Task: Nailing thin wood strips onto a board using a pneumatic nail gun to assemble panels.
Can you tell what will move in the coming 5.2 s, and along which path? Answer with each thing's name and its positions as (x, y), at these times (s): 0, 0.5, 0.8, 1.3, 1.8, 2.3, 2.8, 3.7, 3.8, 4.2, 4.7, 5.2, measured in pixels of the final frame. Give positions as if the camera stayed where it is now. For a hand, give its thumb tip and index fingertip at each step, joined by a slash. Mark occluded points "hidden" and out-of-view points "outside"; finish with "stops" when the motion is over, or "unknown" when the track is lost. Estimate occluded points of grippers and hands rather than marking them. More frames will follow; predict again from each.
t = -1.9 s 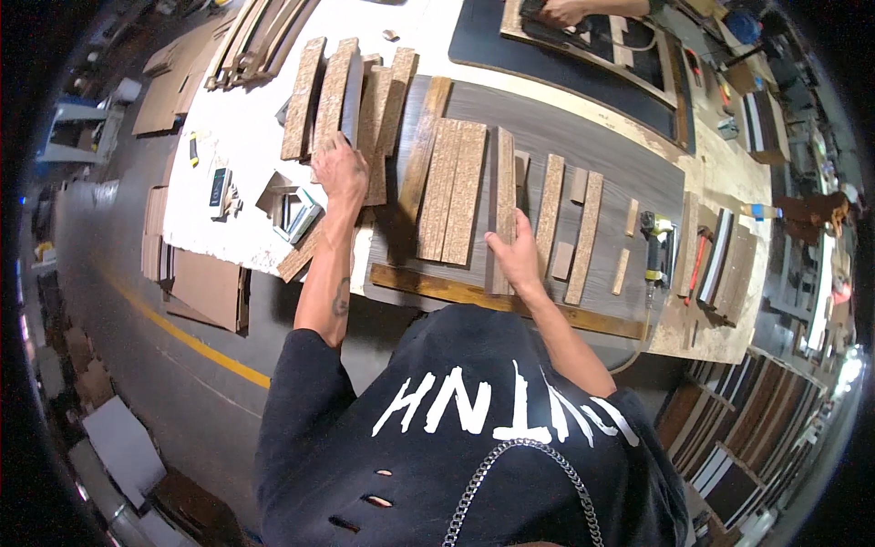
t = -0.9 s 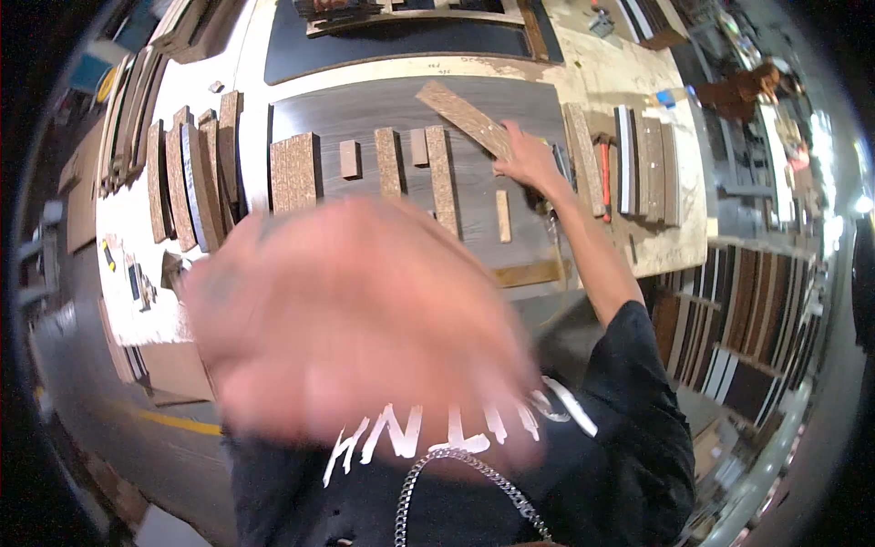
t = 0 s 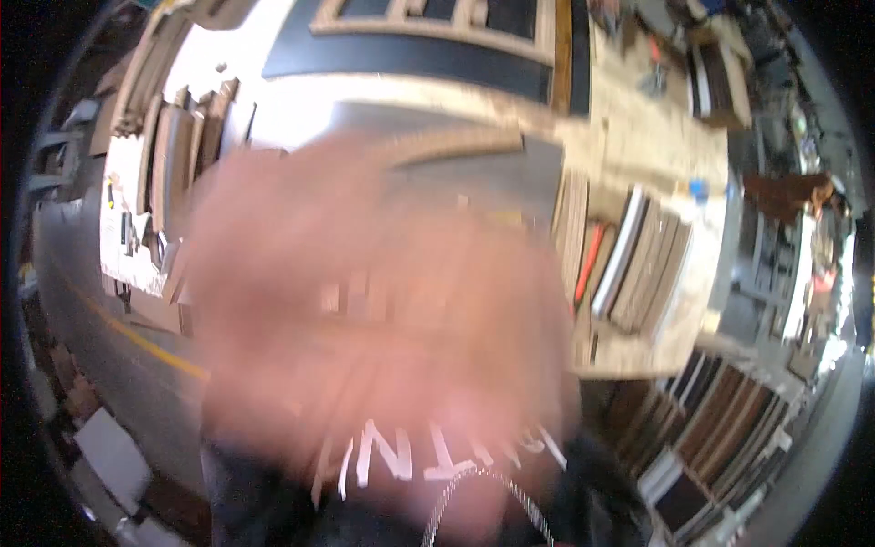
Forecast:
yellow pneumatic nail gun: (557, 252) (593, 260) (545, 220) (522, 215) (508, 213) (506, 217) (499, 217) (556, 213) (550, 214) (498, 192) (552, 179) (457, 165)
bundle of particleboard strips: (444, 142) (414, 152) (413, 142) (412, 148) (408, 150) (407, 153) (406, 155) (406, 151) (408, 154) (461, 172) (468, 181) (468, 175)
left hand: (405, 450)/(478, 396) (419, 167)/(436, 141) (440, 185)/(459, 154) (442, 189)/(465, 168) (444, 192)/(463, 167) (447, 190)/(463, 166) (448, 190)/(464, 166) (354, 141)/(371, 96) (347, 140)/(363, 106) (392, 171)/(402, 134) (401, 173)/(414, 140) (406, 173)/(419, 140)
right hand: (478, 264)/(514, 227) (577, 267)/(586, 254) (552, 246)/(548, 200) (522, 232)/(522, 203) (506, 224)/(509, 203) (504, 227)/(509, 211) (498, 224)/(502, 210) (534, 226)/(552, 222) (530, 227)/(548, 220) (493, 213)/(508, 174) (526, 197)/(543, 183) (457, 198)/(454, 147)

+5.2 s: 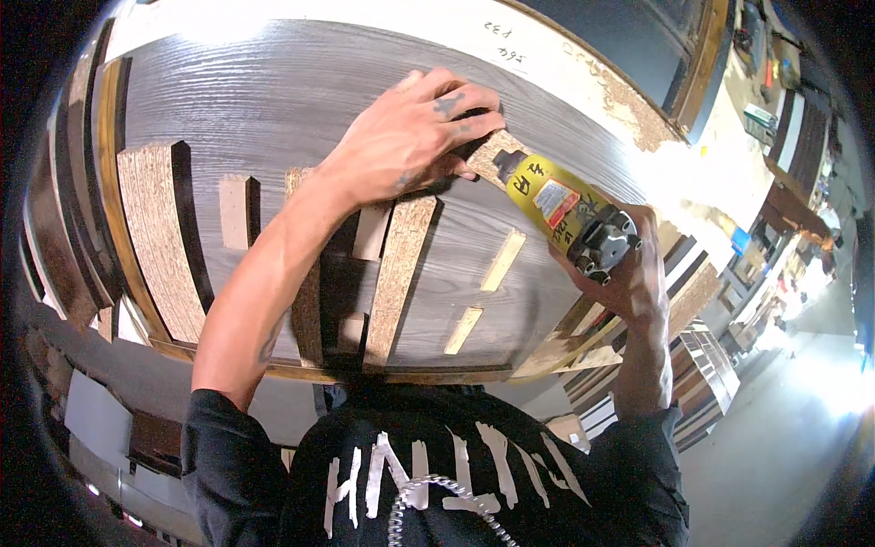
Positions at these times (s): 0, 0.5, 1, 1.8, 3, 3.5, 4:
yellow pneumatic nail gun: (567, 212) (569, 217) (564, 227) (588, 211) (554, 205) (541, 193) (538, 194)
bundle of particleboard strips: (554, 189) (559, 187) (558, 186) (557, 188) (529, 166) (533, 173) (534, 173)
left hand: (461, 167)/(504, 118) (466, 167)/(504, 118) (471, 170)/(505, 120) (467, 170)/(504, 120) (422, 147)/(451, 93) (423, 131)/(468, 93) (426, 137)/(462, 92)
right hand: (548, 264)/(583, 194) (545, 266)/(568, 201) (556, 269)/(568, 217) (584, 267)/(601, 201) (558, 259)/(565, 187) (523, 247)/(534, 177) (537, 259)/(543, 186)

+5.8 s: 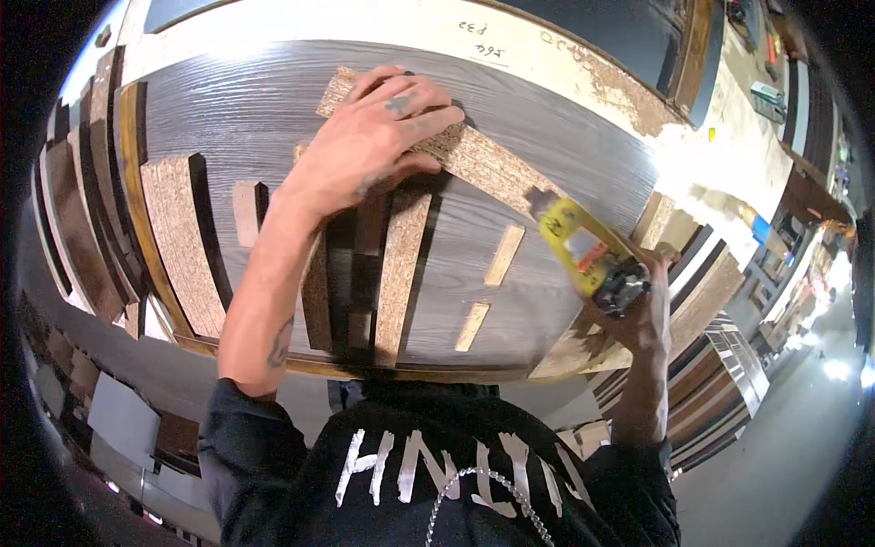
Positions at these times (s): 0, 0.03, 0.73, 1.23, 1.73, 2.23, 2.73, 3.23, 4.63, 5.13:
yellow pneumatic nail gun: (588, 253) (580, 249) (550, 220) (548, 234) (563, 213) (582, 279) (561, 338) (629, 317) (589, 275) (596, 272)
bundle of particleboard strips: (458, 145) (455, 145) (449, 139) (450, 139) (451, 138) (473, 150) stops
left hand: (426, 158)/(462, 104) (428, 160)/(461, 107) (423, 135)/(462, 111) unknown
right hand: (587, 289)/(614, 243) (577, 290)/(607, 237) (528, 273)/(562, 209) (541, 282)/(553, 216) (545, 257)/(574, 213) (565, 312)/(583, 281) (543, 362)/(564, 336) (615, 345)/(630, 307) (587, 295)/(598, 271) (595, 296)/(604, 259)

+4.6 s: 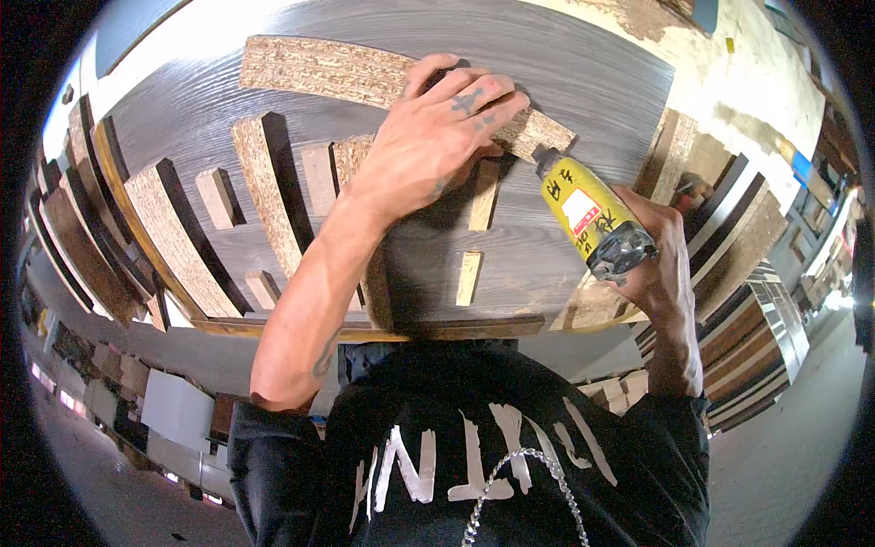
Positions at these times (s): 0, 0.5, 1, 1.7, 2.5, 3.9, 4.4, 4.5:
yellow pneumatic nail gun: (592, 213) (601, 209) (607, 196) (610, 162) (581, 235) stops
bundle of particleboard strips: (414, 88) (411, 84) (413, 87) (600, 112) (241, 401) (69, 273) stops
bundle of particleboard strips: (183, 243) (183, 243) (183, 243) (183, 243) (183, 243) (214, 193) (205, 222) (215, 210)
left hand: (484, 137)/(528, 99) (475, 130)/(527, 99) (468, 129)/(531, 101) (582, 205)/(631, 29) (188, 384)/(199, 332) (271, 270)/(221, 239) (258, 258)/(217, 245) (262, 250)/(228, 239)
right hand: (589, 239)/(603, 208) (602, 239)/(609, 193) (609, 226)/(615, 179) (591, 202)/(633, 172) (319, 427)/(319, 380) (235, 216)/(257, 202) (228, 251)/(248, 218) (278, 247)/(294, 212)

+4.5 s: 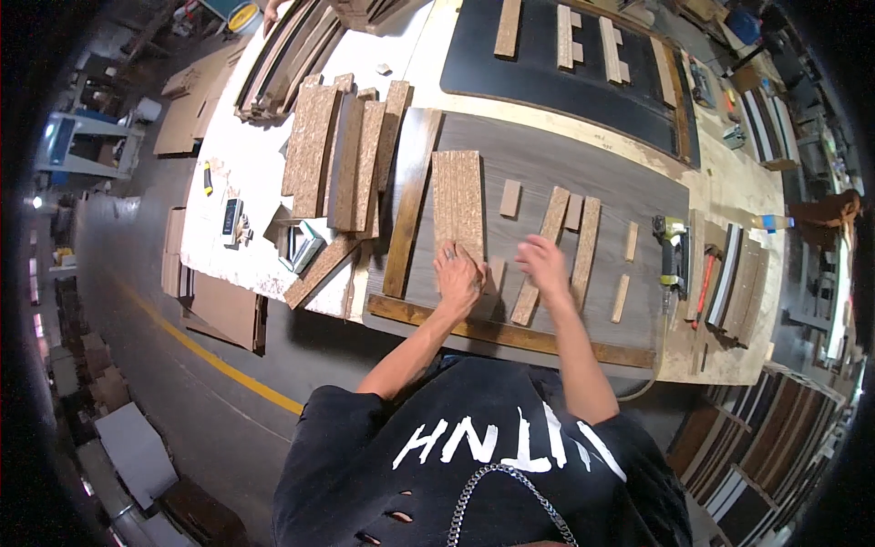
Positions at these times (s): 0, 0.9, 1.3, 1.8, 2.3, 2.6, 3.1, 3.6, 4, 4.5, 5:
yellow pneumatic nail gun: (670, 250) (678, 231) (712, 232) (690, 226) (683, 224) (682, 224) (682, 224) (680, 227) (678, 230) (682, 225) (680, 219)
bundle of particleboard strips: (465, 219) (583, 172) (612, 189) stops
left hand: (477, 266)/(452, 248) (569, 180)/(582, 161) (626, 223)/(641, 199) (630, 223)/(648, 210) (630, 223)/(649, 209) (631, 222)/(649, 209) (632, 221)/(649, 209) (632, 222)/(649, 209) (633, 225)/(650, 210) (634, 217)/(649, 210) (628, 211)/(646, 203)
right hand: (522, 244)/(524, 239) (657, 259)/(680, 235) (701, 263)/(702, 254) (689, 259)/(684, 242) (682, 254)/(681, 244) (682, 255)/(682, 244) (681, 254)/(680, 244) (681, 260)/(682, 247) (679, 262)/(679, 249) (685, 264)/(681, 244) (683, 257)/(681, 239)

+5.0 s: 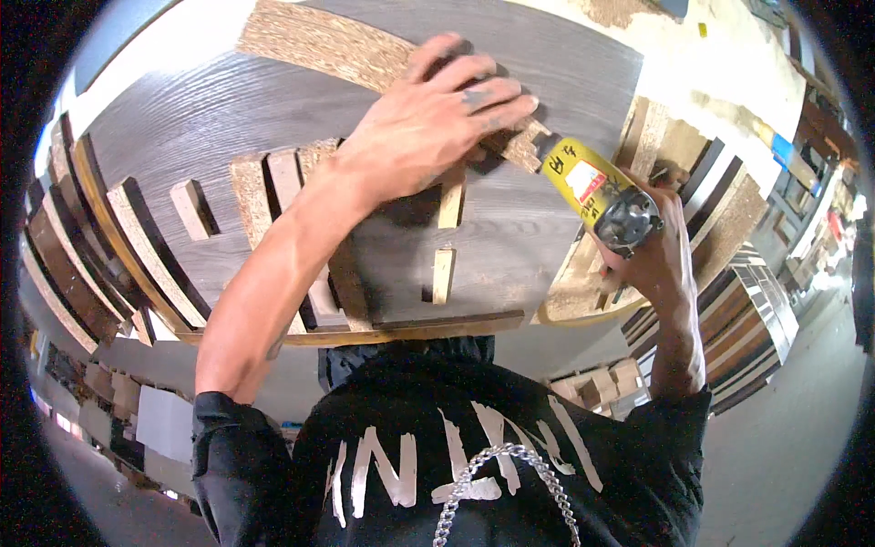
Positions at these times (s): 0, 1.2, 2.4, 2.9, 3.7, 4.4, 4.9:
yellow pneumatic nail gun: (599, 194) (458, 116) (441, 88) (444, 115) (431, 111) (462, 70) (603, 127)
bundle of particleboard strips: (403, 72) (393, 70) (369, 70) (374, 62) (376, 61) (378, 67) (366, 83)
left hand: (464, 126)/(521, 100) (303, 102)/(300, 36) (307, 92)/(303, 32) (308, 89)/(305, 32) (310, 93)/(307, 32) (311, 93)/(305, 32) (269, 74)/(258, 103)
right hand: (591, 240)/(605, 187) (464, 172)/(460, 73) (437, 146)/(445, 93) (445, 147)/(436, 99) (438, 157)/(421, 98) (464, 130)/(452, 67) (542, 188)/(571, 142)

